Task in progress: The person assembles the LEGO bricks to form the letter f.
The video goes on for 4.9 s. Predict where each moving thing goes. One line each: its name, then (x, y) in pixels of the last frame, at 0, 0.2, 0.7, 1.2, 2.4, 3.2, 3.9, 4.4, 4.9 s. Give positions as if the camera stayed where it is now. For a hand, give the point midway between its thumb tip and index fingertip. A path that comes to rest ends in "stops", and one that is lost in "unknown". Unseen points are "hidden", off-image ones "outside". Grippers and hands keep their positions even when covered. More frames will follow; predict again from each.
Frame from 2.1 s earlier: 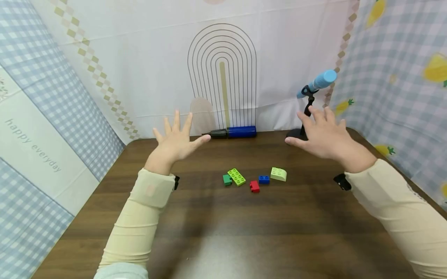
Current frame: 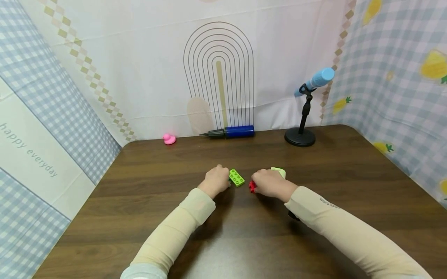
dark green LEGO brick: (230, 182) (230, 182) (237, 187) (240, 189) (240, 193) (242, 195) stops
red LEGO brick: (252, 187) (251, 187) (249, 186) (253, 183) (242, 185) (240, 185) stops
left hand: (229, 181) (229, 181) (236, 190) (240, 191) stops
right hand: (257, 188) (255, 189) (253, 188) (255, 185) (244, 187) (243, 188) (245, 188) (245, 190) (245, 175)

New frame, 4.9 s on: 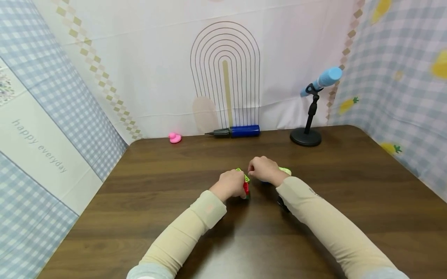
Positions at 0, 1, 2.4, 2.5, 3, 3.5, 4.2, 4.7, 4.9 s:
lime green flat LEGO plate: (244, 176) (249, 174) (259, 176) (258, 178) (255, 182) (252, 184) stops
right hand: (251, 175) (253, 176) (261, 178) (261, 179) (257, 183) (253, 186) (250, 187) (251, 186) (255, 178)

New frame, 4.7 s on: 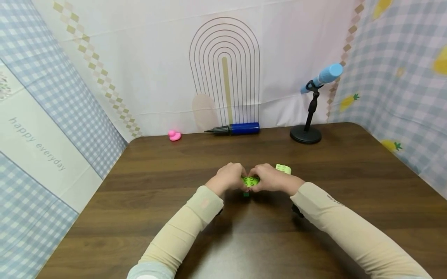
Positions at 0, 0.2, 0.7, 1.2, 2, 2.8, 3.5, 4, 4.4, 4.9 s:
blue LEGO brick: hidden hidden (268, 177) (267, 177) (264, 173) (250, 173) (247, 175) stops
right hand: (250, 184) (255, 176) (271, 170) (268, 178) (266, 176) (252, 177) (249, 179) stops

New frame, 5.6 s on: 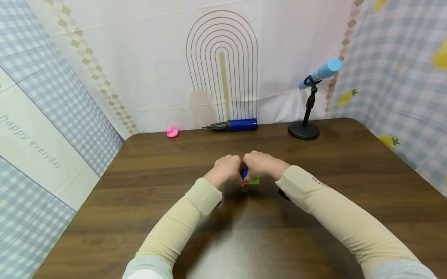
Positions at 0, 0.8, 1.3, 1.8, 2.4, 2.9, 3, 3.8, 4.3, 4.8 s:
pale green curved LEGO brick: hidden (280, 170) (280, 170) (280, 167) (277, 165) (275, 162) (275, 161) (265, 163) (258, 166) (252, 167)
right hand: (247, 178) (259, 163) (270, 163) (280, 163) (281, 170) (277, 164) (277, 163) (265, 164) (259, 167) (252, 169)

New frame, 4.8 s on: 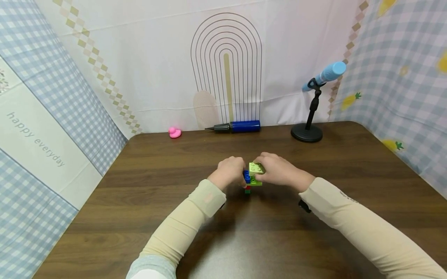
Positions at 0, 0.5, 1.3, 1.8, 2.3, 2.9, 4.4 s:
right hand: (255, 170) (252, 173) (250, 174) (250, 174) (260, 181) (262, 181) (266, 178)

